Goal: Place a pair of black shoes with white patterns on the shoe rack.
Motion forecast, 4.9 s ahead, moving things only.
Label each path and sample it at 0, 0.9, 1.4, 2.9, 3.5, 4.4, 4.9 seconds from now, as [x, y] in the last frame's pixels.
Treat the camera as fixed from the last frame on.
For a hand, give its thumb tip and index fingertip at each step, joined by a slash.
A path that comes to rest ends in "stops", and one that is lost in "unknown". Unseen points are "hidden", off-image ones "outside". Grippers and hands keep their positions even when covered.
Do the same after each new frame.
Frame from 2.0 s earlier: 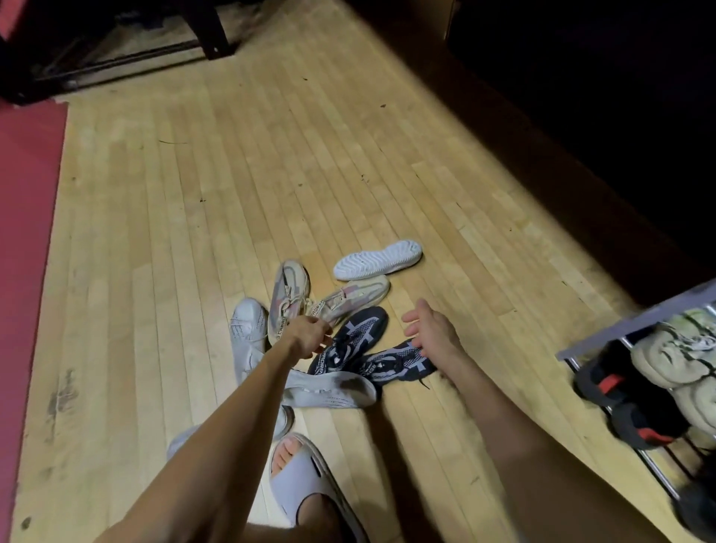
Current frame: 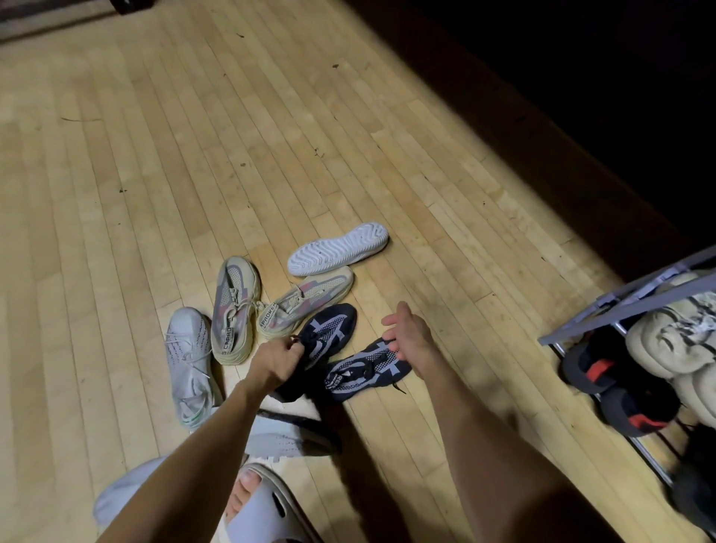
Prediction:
black shoe with white pattern: [317, 347] [572, 401] outside outside outside outside outside
left hand: [300, 342]/[299, 354] [617, 381]/[642, 410] outside outside outside outside [409, 315]/[416, 338]
right hand: [405, 312]/[390, 322] [593, 381]/[562, 388] outside outside outside outside [618, 342]/[576, 362]

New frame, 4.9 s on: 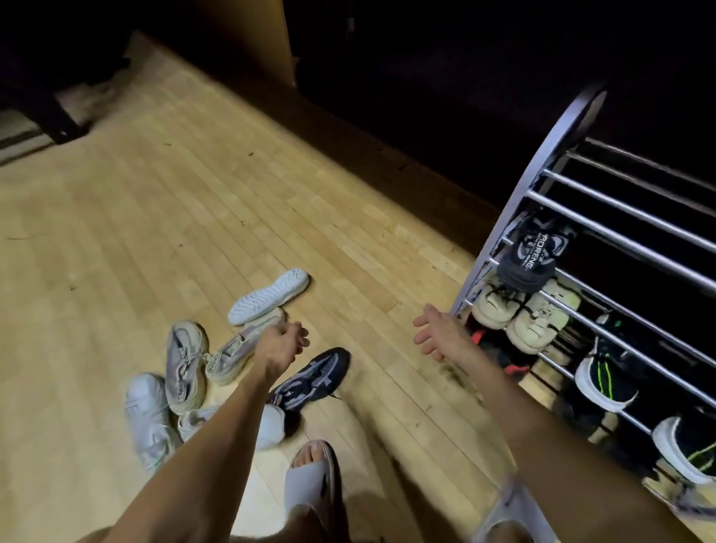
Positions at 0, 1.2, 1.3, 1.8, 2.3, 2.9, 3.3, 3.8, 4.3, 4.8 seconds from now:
black shoe with white pattern: [310, 381] [313, 381] [313, 382] [324, 396] [342, 375] [402, 331] [497, 341] [569, 358] [585, 326] [623, 313]
left hand: [295, 322]/[308, 339] [279, 388]/[276, 382] [279, 389]/[276, 382] [292, 403]/[284, 397] [314, 386]/[317, 389] [367, 363]/[384, 367] [460, 376]/[473, 377] [536, 363]/[561, 374] [554, 335]/[584, 327] [602, 341]/[596, 313]
right hand: [428, 306]/[415, 328] [369, 350]/[363, 364] [369, 351]/[364, 366] [367, 357]/[362, 367] [386, 348]/[381, 364] [435, 330]/[424, 331] [515, 356]/[508, 346] [587, 376]/[573, 371] [612, 328]/[594, 332] [652, 319]/[636, 315]

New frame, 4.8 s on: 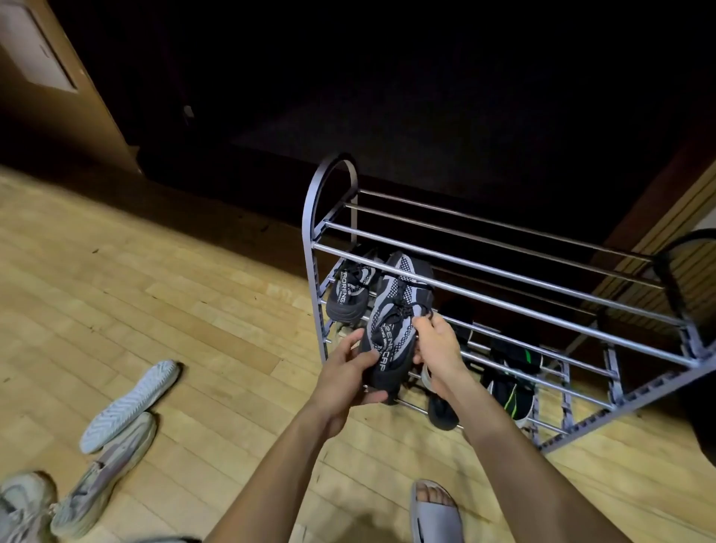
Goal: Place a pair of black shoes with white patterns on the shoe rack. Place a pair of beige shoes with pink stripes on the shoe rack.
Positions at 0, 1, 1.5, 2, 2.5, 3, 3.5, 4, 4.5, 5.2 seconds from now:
black shoe with white pattern: [397, 321] [393, 311] [400, 301] [391, 295] stops
left hand: [377, 352]/[373, 329] [373, 336]/[365, 310] [369, 318]/[368, 303] [356, 306]/[374, 308] [359, 301]/[375, 305] [367, 304]/[384, 307] [320, 294]/[338, 293] [182, 326]/[213, 326] outside outside
right hand: [416, 319]/[406, 320] [393, 319]/[405, 329] [412, 310]/[417, 319] [408, 300]/[408, 309] [411, 304]/[412, 307] [410, 303]/[413, 307] [412, 294]/[406, 303] [368, 308]/[345, 331] [224, 347]/[194, 386] outside

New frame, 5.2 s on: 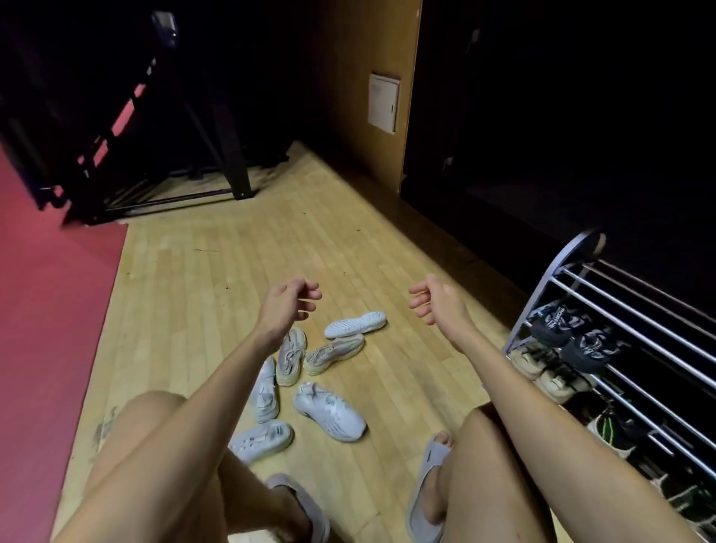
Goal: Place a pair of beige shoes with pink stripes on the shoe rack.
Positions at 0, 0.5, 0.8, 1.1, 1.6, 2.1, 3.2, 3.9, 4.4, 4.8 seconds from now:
beige shoe with pink stripes: [335, 353] [335, 353] [335, 353] [335, 353] [335, 353] [337, 348] [407, 264] [517, 293] [557, 322] [578, 360]
left hand: [300, 281]/[318, 287] [274, 308]/[287, 311] [282, 311]/[292, 317] [301, 318]/[309, 323] [314, 348]/[312, 347] [321, 362]/[315, 353] [377, 273]/[377, 275] [480, 295]/[475, 290] [519, 302]/[529, 333] [550, 338]/[557, 370]
right hand: [429, 278]/[409, 295] [380, 298]/[369, 313] [369, 301]/[360, 316] [369, 306]/[362, 317] [367, 337]/[361, 347] [378, 336]/[370, 346] [402, 264]/[401, 280] [538, 308]/[523, 308] [584, 339]/[559, 341] [604, 378]/[581, 382]

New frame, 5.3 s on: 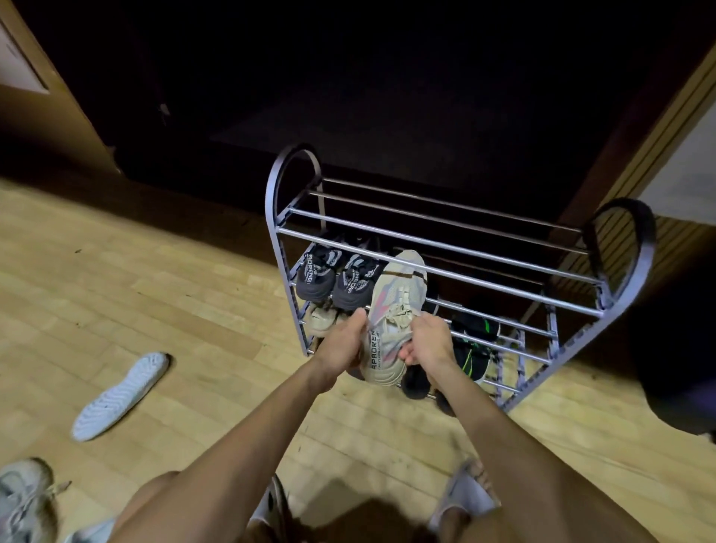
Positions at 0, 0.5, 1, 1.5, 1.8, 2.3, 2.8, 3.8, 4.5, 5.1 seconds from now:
beige shoe with pink stripes: [395, 317] [410, 297] [417, 283] [416, 285] stops
left hand: [362, 311]/[380, 335] [375, 301]/[397, 314] [386, 288]/[407, 294] [394, 289]/[411, 287] [390, 290]/[409, 288] [333, 307]/[349, 306] [83, 339]/[127, 341] outside outside [9, 527]/[16, 533]
right hand: [417, 326]/[400, 333] [432, 300]/[416, 305] [441, 285]/[427, 285] [438, 288]/[429, 277] [440, 279]/[432, 280] [414, 297]/[401, 302] [298, 280]/[273, 296] outside [57, 399]/[52, 419] [82, 421]/[104, 436]

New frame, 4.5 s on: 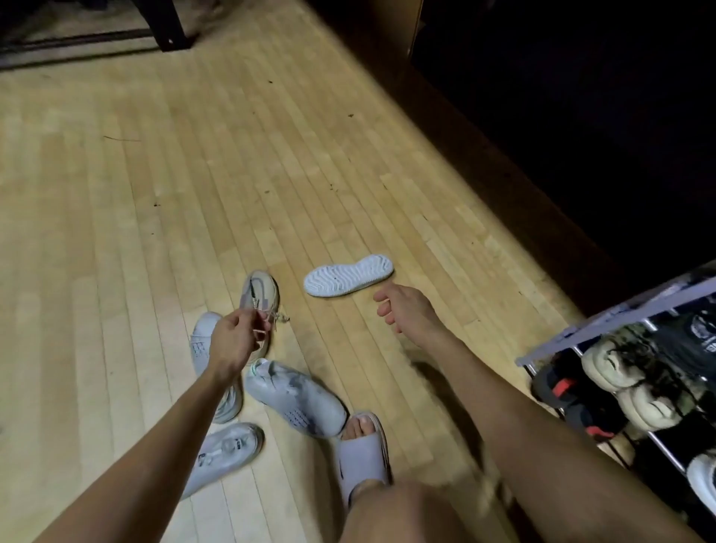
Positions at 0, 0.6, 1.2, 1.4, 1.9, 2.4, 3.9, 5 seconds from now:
beige shoe with pink stripes: [260, 308] [260, 308] [255, 318] [256, 316] [255, 319] [314, 256] outside outside
left hand: [250, 313]/[268, 323] [264, 335]/[260, 339] [256, 348]/[245, 344] [263, 342]/[246, 326] [253, 341]/[243, 347] [321, 283]/[309, 292] outside outside
right hand: [386, 288]/[373, 302] [358, 303]/[353, 321] [372, 311]/[369, 327] [371, 312]/[368, 328] [372, 321]/[369, 336] [419, 278]/[399, 285] outside outside

